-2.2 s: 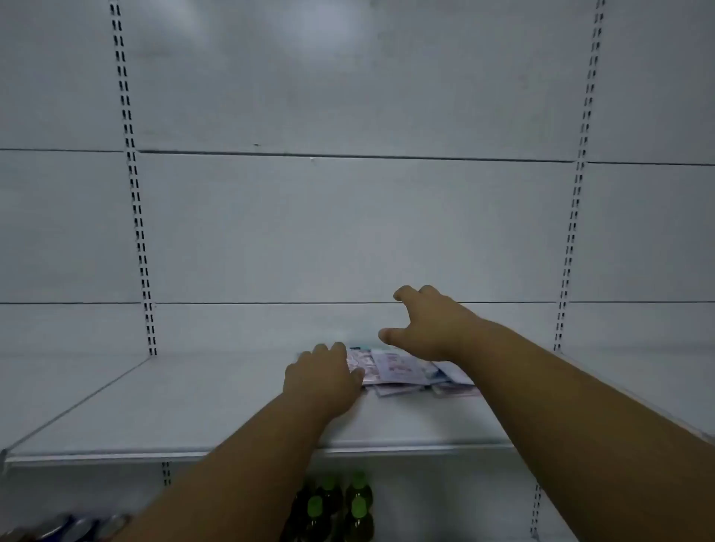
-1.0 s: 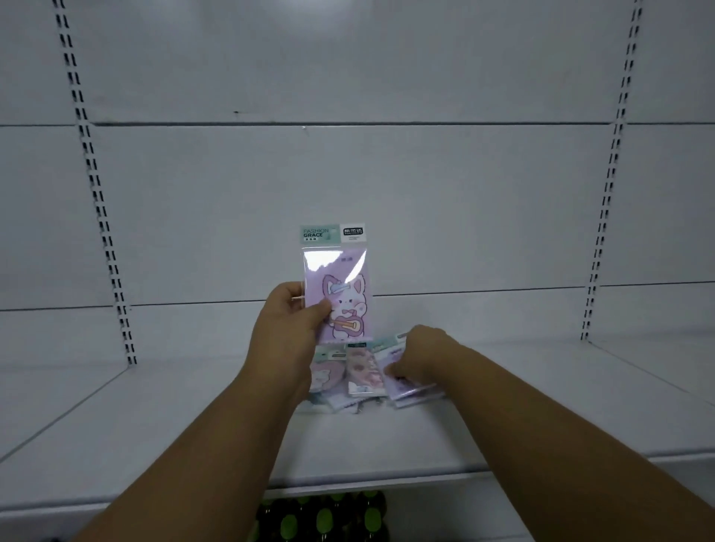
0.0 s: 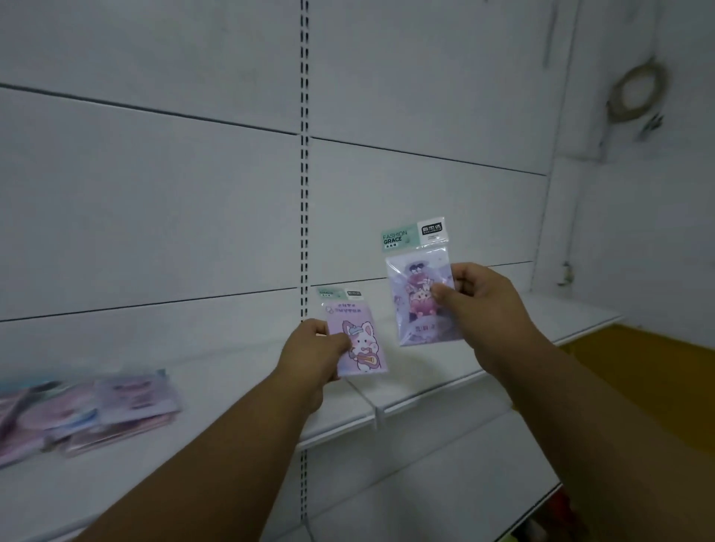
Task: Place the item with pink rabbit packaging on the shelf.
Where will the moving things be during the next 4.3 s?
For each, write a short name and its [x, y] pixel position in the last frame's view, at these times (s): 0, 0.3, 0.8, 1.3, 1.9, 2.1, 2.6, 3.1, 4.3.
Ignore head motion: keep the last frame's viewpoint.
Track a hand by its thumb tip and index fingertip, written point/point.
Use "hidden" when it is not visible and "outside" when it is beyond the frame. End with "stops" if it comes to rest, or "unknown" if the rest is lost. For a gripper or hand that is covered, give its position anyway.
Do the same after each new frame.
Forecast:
pink rabbit notepad pack: [353, 333] [412, 326] [424, 338] [429, 348] [429, 348] hidden hidden hidden hidden
purple cartoon notepad pack: [421, 283] [449, 276] [424, 289] [414, 315] [403, 350] stops
purple cartoon notepad pack: [136, 396] [136, 396] [136, 396] [136, 396] [136, 396] [136, 396] [136, 396] [136, 396] [122, 393]
left hand: [345, 342]/[341, 337] [391, 330]/[392, 336] [394, 349]/[380, 351] [376, 298]/[377, 307] [364, 326]/[353, 327] [331, 333]/[320, 333] outside outside outside
right hand: [434, 285]/[431, 277] [456, 277]/[454, 275] [423, 289]/[420, 286] [415, 310]/[417, 311] [391, 314]/[394, 299] [353, 298]/[351, 274] [31, 364]/[54, 315] outside [117, 380]/[158, 366]

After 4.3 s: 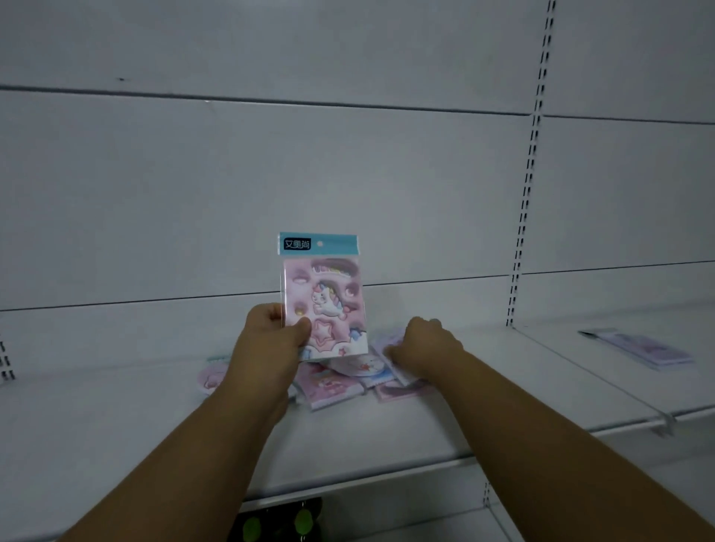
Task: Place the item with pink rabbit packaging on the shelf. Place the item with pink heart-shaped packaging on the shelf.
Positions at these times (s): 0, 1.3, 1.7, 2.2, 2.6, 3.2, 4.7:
pink unicorn notepad pack: [323, 297] [587, 314] [595, 296] outside outside [713, 336] [713, 336]
purple cartoon notepad pack: [393, 358] [653, 325] [643, 349] stops
pink heart-shaped bear notepad pack: [214, 375] hidden hidden hidden hidden hidden [245, 372]
left hand: [301, 319]/[300, 314] [577, 329]/[568, 318] [584, 313]/[576, 301] outside/[706, 298] outside/[705, 318] [694, 316]/[667, 307] [249, 363]/[204, 370]
right hand: [389, 346]/[409, 338] [665, 315]/[664, 315] [645, 315]/[669, 320] outside [705, 290]/[713, 297] [696, 268]/[686, 248] [293, 307]/[298, 284]

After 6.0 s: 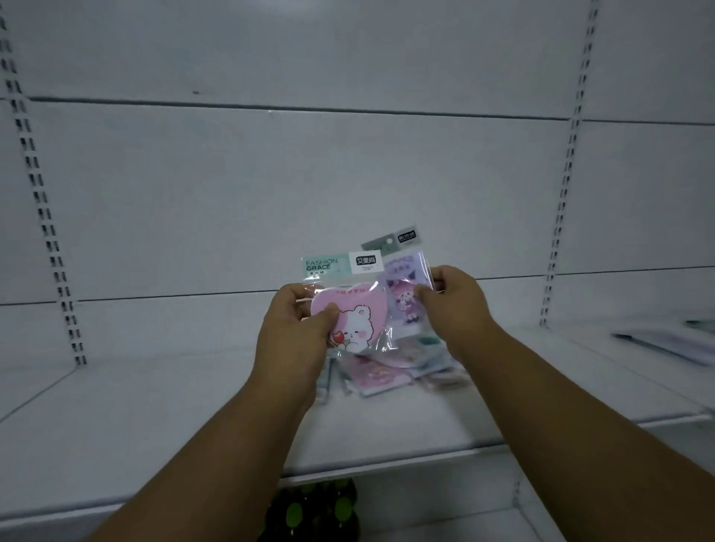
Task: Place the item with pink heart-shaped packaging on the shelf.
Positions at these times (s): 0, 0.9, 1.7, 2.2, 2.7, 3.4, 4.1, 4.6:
pink heart-shaped bear notepad pack: [347, 311] [690, 302] outside outside outside hidden hidden hidden
purple cartoon notepad pack: [404, 288] outside [677, 343] stops
left hand: [330, 307]/[324, 293] [660, 300]/[659, 288] [701, 298]/[694, 288] outside outside outside [468, 356]/[435, 357] [408, 345]/[369, 335]
right hand: [418, 287]/[415, 284] outside outside outside outside outside [501, 309]/[489, 287] [442, 323]/[439, 306]

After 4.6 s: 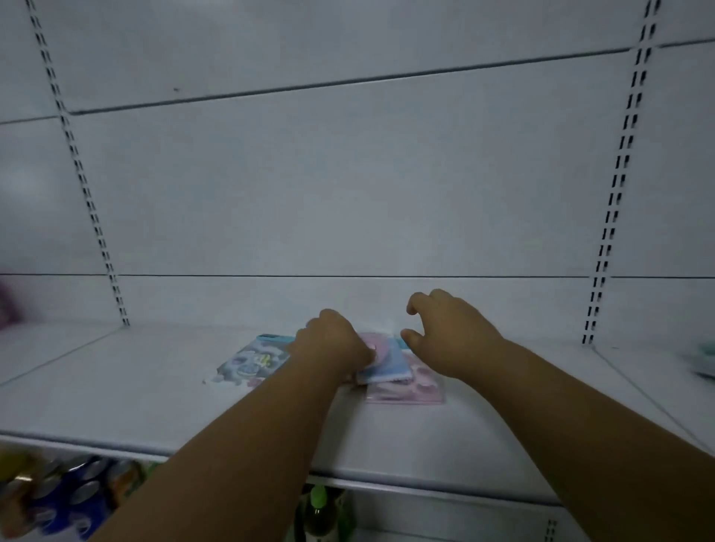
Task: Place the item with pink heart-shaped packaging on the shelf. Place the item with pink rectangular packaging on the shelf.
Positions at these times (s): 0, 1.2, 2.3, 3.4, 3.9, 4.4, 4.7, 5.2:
pink heart-shaped bear notepad pack: [374, 350] [471, 327] outside outside hidden hidden hidden hidden
blue cartoon notepad pack: [388, 365] [576, 319] outside stops
left hand: [371, 347]/[334, 330] [456, 329]/[447, 304] outside outside outside outside [411, 503]/[376, 464] [271, 368]/[249, 357]
right hand: [401, 327]/[408, 307] [595, 333]/[599, 321] outside outside outside outside/[678, 344] [431, 372]/[430, 318] [296, 318]/[307, 291]

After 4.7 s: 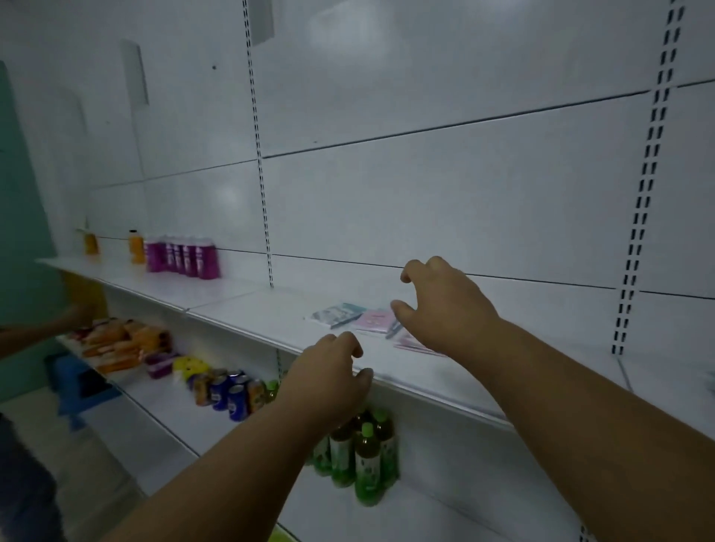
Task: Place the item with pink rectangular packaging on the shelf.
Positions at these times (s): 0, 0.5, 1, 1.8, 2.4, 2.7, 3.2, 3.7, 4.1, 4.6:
blue unicorn notepad pack: [337, 314] [337, 314] [346, 315] [314, 265] [465, 284] outside outside outside outside outside
pink cartoon girl notepad pack: [375, 320] [375, 320] [375, 320] [371, 313] [543, 287] outside outside outside outside outside
left hand: [373, 363]/[363, 345] [339, 314]/[329, 306] [340, 319]/[329, 300] [301, 270]/[300, 268] [442, 291]/[441, 288] [701, 338]/[702, 331] outside outside outside outside
right hand: [392, 297]/[403, 273] [353, 280]/[365, 266] [354, 292]/[369, 282] [364, 315]/[388, 305] [552, 295]/[550, 291] outside outside outside outside outside

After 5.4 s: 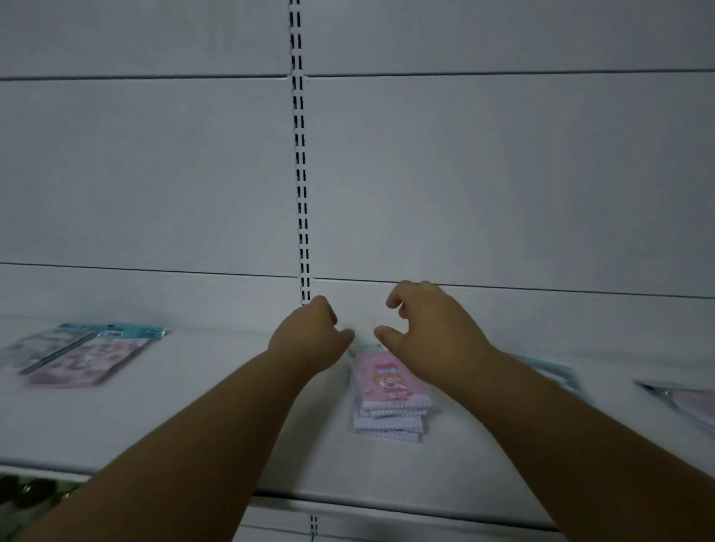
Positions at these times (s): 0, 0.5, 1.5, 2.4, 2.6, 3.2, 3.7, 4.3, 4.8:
blue unicorn notepad pack: [42, 346] [42, 346] [8, 314] outside outside [187, 361] [528, 371] [647, 421] [647, 421]
pink unicorn notepad pack: [95, 356] [95, 356] [95, 356] [75, 342] [80, 302] [409, 290] [645, 283] [591, 309] [549, 369]
left hand: [353, 327]/[331, 319] [128, 367]/[110, 362] outside outside outside [283, 363]/[277, 345] [540, 364]/[522, 359] [505, 319]/[491, 341] [502, 314]/[498, 325]
right hand: [373, 325]/[385, 300] [99, 299]/[125, 263] [15, 290]/[44, 270] [71, 343]/[88, 341] [75, 321]/[86, 308] [412, 331]/[414, 312] [672, 309]/[671, 295] [615, 322]/[615, 313] [575, 368]/[588, 378]

